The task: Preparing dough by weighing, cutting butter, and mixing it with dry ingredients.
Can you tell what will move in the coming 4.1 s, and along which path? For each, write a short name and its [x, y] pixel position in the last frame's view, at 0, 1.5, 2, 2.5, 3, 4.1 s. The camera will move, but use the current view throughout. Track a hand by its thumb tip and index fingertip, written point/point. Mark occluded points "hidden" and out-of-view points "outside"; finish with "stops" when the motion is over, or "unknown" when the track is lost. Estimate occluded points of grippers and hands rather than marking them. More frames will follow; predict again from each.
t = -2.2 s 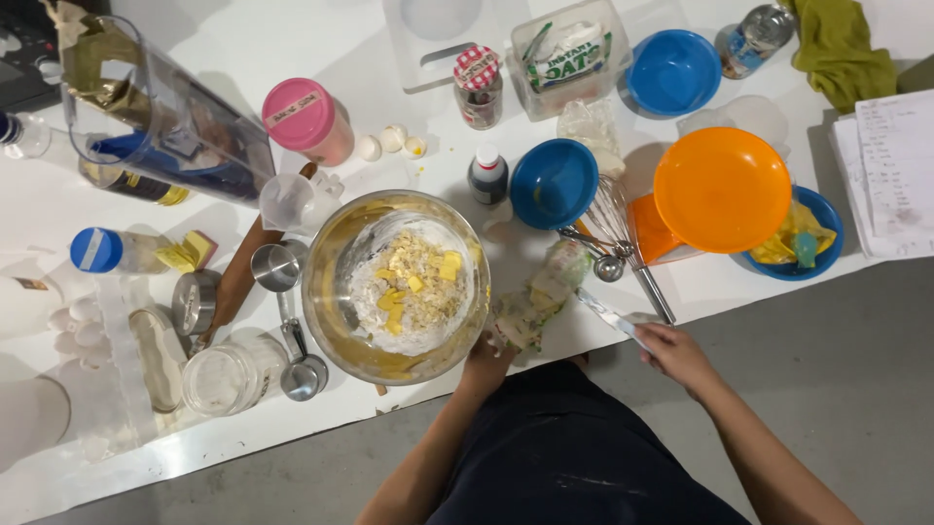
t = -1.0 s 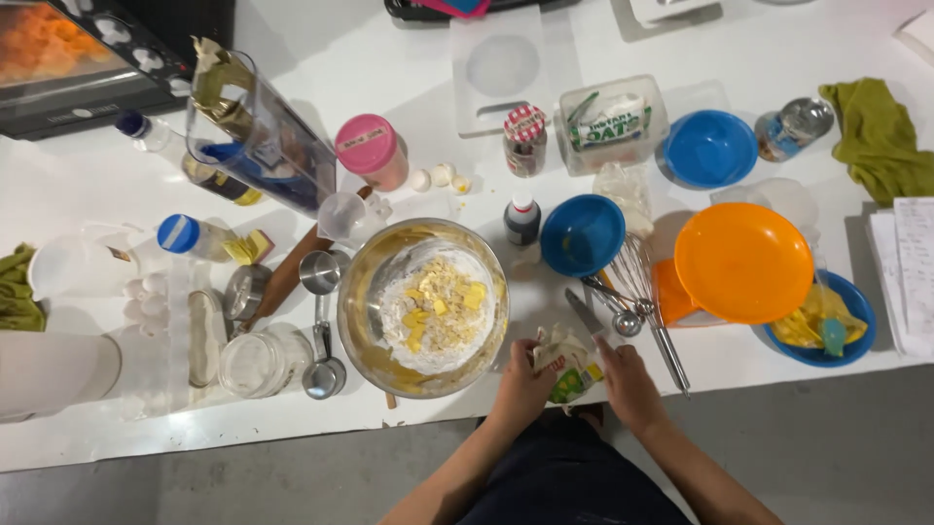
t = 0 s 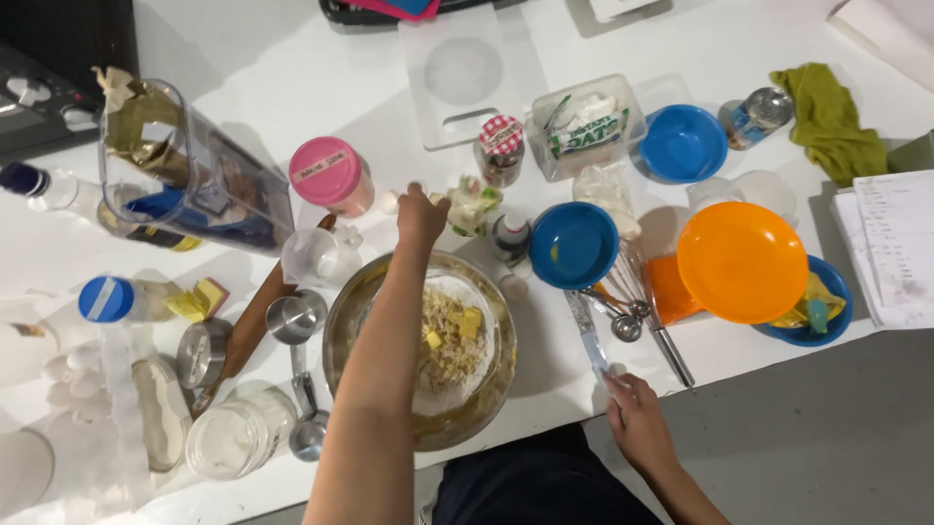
large steel mixing bowl: [426, 350] [496, 373] [498, 375] [495, 375] [520, 359] [510, 368]
butter, oat and flour dough: [451, 341] [487, 368] [496, 374] [485, 380] [491, 367] [494, 371]
left hand: [446, 204]/[410, 193] [404, 343]/[396, 316] [408, 342]/[400, 320] [402, 348]/[398, 328] [369, 347]/[375, 331] [416, 356]/[403, 338]
right hand: [610, 402]/[606, 376] [464, 350]/[468, 331] [552, 371]/[532, 347] [517, 364]/[505, 344] [506, 343]/[497, 332] [542, 397]/[502, 333]

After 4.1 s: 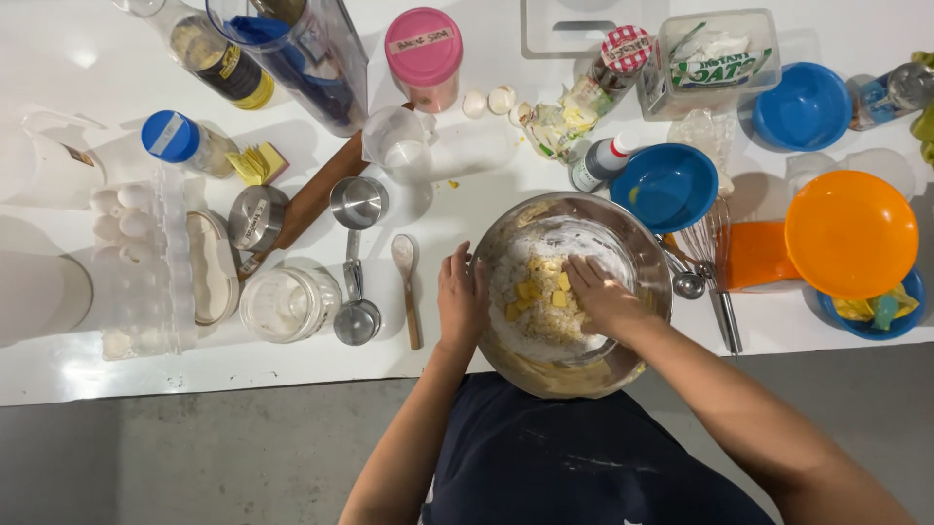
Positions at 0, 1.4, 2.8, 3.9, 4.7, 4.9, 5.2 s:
right hand: [590, 330]/[562, 261] [559, 292]/[557, 275] [566, 310]/[564, 298] [568, 308]/[561, 302] [529, 295]/[519, 279] [532, 292]/[522, 284] [539, 296]/[529, 291]

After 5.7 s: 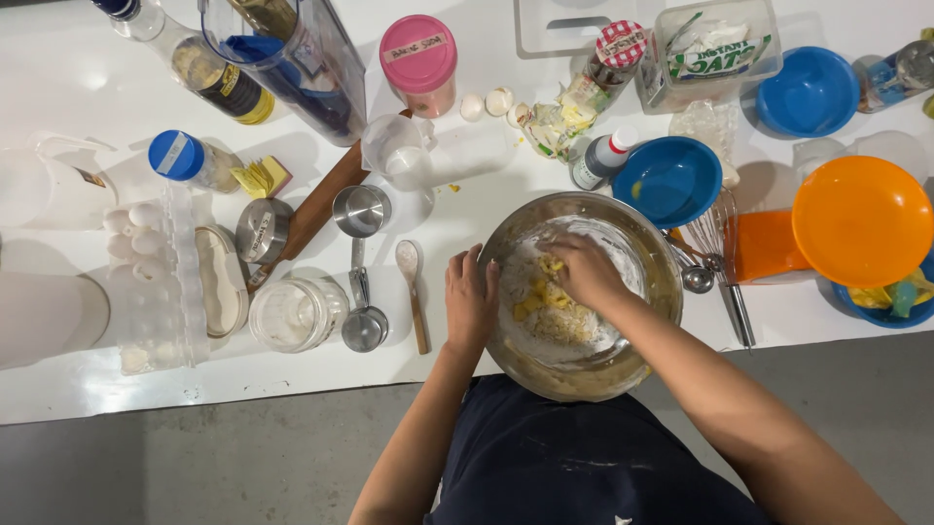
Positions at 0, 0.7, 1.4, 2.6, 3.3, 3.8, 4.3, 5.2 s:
large steel mixing bowl: [579, 296] [584, 296] [587, 298] [589, 304] [600, 315] [583, 297] [583, 299] [591, 302]
butter, oat and flour dough: [553, 299] [549, 305] [555, 304] [551, 294] [577, 321] [562, 302] stops
left hand: [492, 265]/[478, 245] [500, 264]/[485, 244] [501, 267]/[490, 248] [505, 265]/[493, 242] [504, 265]/[509, 246] [488, 253]/[493, 232] [489, 252]/[494, 229] [492, 262]/[493, 241]
right hand: [563, 270]/[539, 243] [568, 289]/[558, 276] [587, 338]/[564, 269] [556, 341]/[540, 263] [543, 330]/[528, 305] [566, 305]/[560, 270] [586, 260]/[594, 275] [529, 335]/[512, 304]

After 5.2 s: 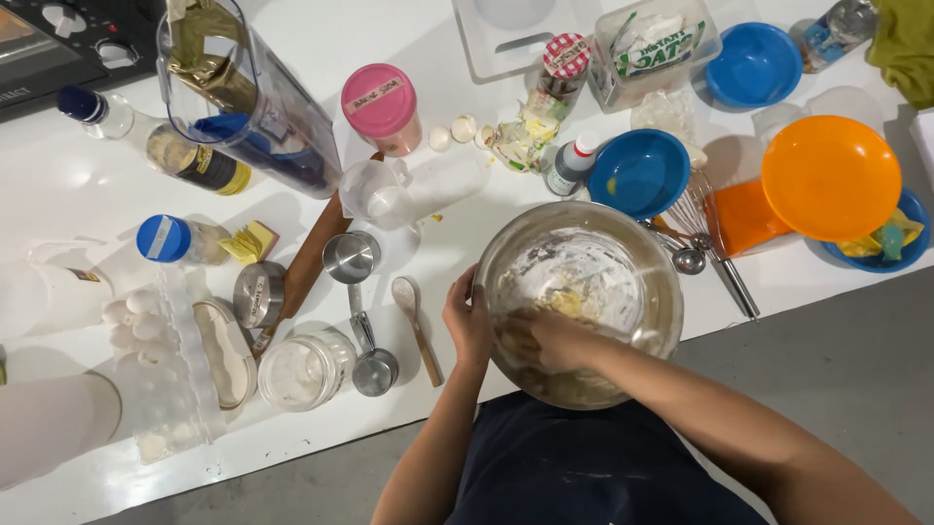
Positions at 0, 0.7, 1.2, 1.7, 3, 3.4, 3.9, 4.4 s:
butter, oat and flour dough: [555, 312] [551, 301] [549, 301] [550, 305] [549, 291] [540, 293] [561, 297] [576, 300]
left hand: [477, 284]/[474, 264] [469, 281]/[467, 260] [473, 284]/[470, 265] [470, 282]/[468, 259] [473, 282]/[470, 258] [473, 282]/[470, 260] [475, 280]/[465, 248] [572, 304]/[565, 277]
right hand: [527, 349]/[505, 321] [519, 352]/[505, 310] [531, 318]/[518, 297] [571, 340]/[535, 272] [561, 343]/[538, 292] [536, 308]/[515, 276] [559, 292]/[562, 273] [573, 315]/[566, 272]

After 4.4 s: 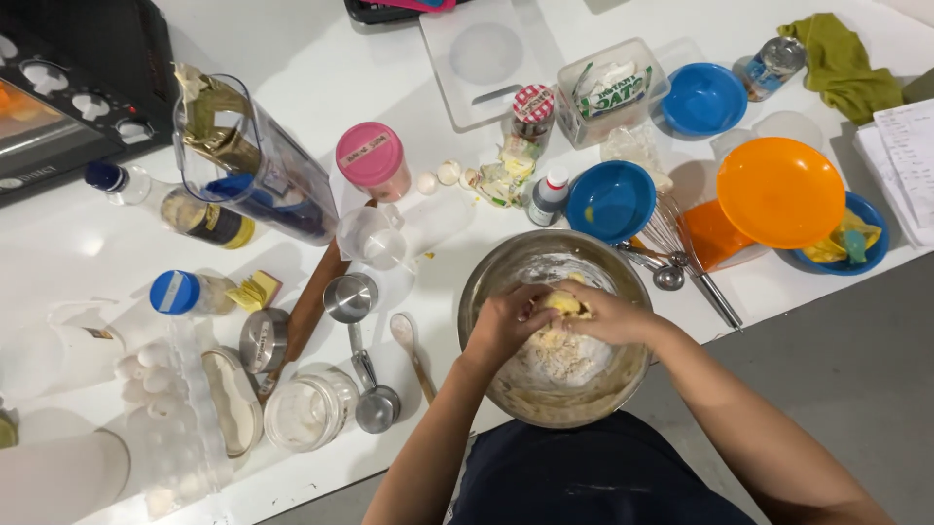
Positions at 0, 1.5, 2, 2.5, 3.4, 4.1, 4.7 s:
butter, oat and flour dough: [560, 312] [553, 314] [556, 312] [557, 316] [552, 312] [551, 302] [526, 314]
left hand: [556, 314]/[548, 290] [542, 321]/[535, 304] [541, 323]/[537, 303] [513, 328]/[511, 305] [492, 331]/[499, 302] [486, 364]/[476, 339] [472, 357]/[441, 340]
right hand: [559, 327]/[551, 288] [550, 307]/[545, 299] [549, 312]/[548, 293] [565, 351]/[540, 283] [611, 316]/[542, 278] [592, 309]/[560, 263] [548, 319]/[510, 293]

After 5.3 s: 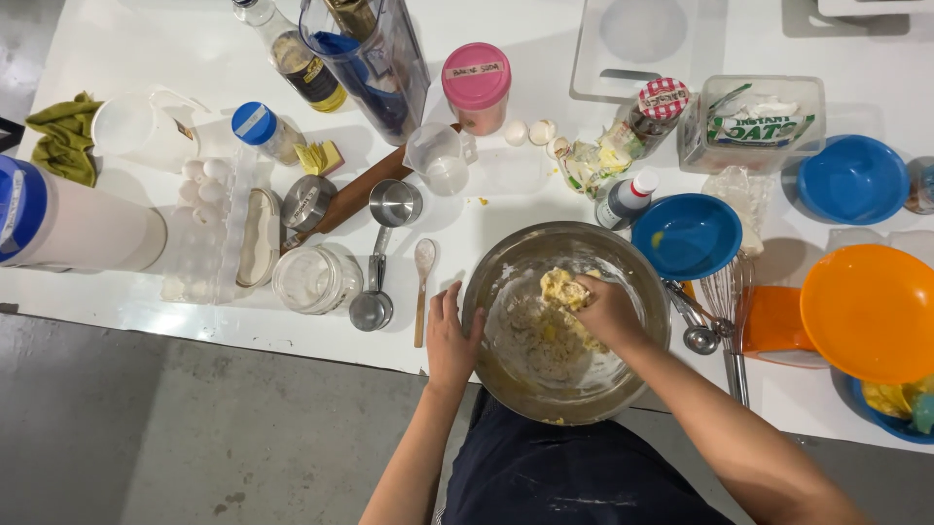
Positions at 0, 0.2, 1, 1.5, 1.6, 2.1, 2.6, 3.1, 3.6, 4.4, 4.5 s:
butter, oat and flour dough: [565, 292] [566, 294] [566, 304] [573, 289] [570, 293] [585, 307] [578, 311] [579, 310] [562, 311] stops
left hand: [480, 310]/[456, 281] [496, 307]/[477, 276] [532, 322]/[536, 296] [480, 311]/[453, 287] [475, 316]/[459, 300] [480, 300]/[477, 284] [479, 294]/[480, 277] [477, 292]/[480, 275] [484, 283]/[486, 268] stops
right hand: [565, 307]/[568, 280] [577, 325]/[577, 269] [585, 313]/[564, 277] [586, 338]/[562, 320] [575, 343]/[550, 324] [555, 348]/[560, 343] [539, 341]/[537, 333] [542, 334]/[540, 330] [588, 320]/[575, 284] [567, 311]/[564, 295] [581, 311]/[570, 283]

